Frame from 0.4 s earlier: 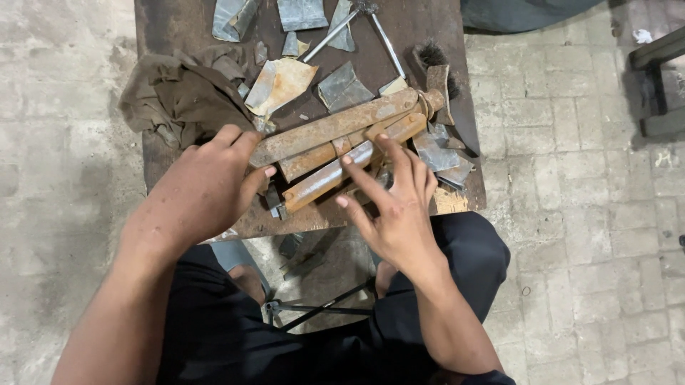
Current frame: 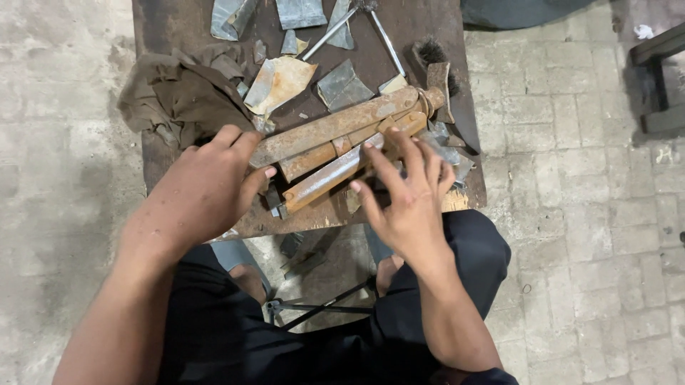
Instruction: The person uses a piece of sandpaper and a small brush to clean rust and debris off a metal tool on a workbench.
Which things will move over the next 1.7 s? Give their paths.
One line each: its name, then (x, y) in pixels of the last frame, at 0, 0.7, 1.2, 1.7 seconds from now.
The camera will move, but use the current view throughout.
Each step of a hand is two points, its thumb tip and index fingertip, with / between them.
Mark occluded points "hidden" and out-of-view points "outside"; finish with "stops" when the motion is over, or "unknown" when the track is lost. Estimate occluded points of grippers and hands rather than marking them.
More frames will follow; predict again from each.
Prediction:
right hand: (352, 184)/(368, 146) (342, 193)/(351, 153) (368, 174)/(382, 137) (372, 176)/(399, 131)

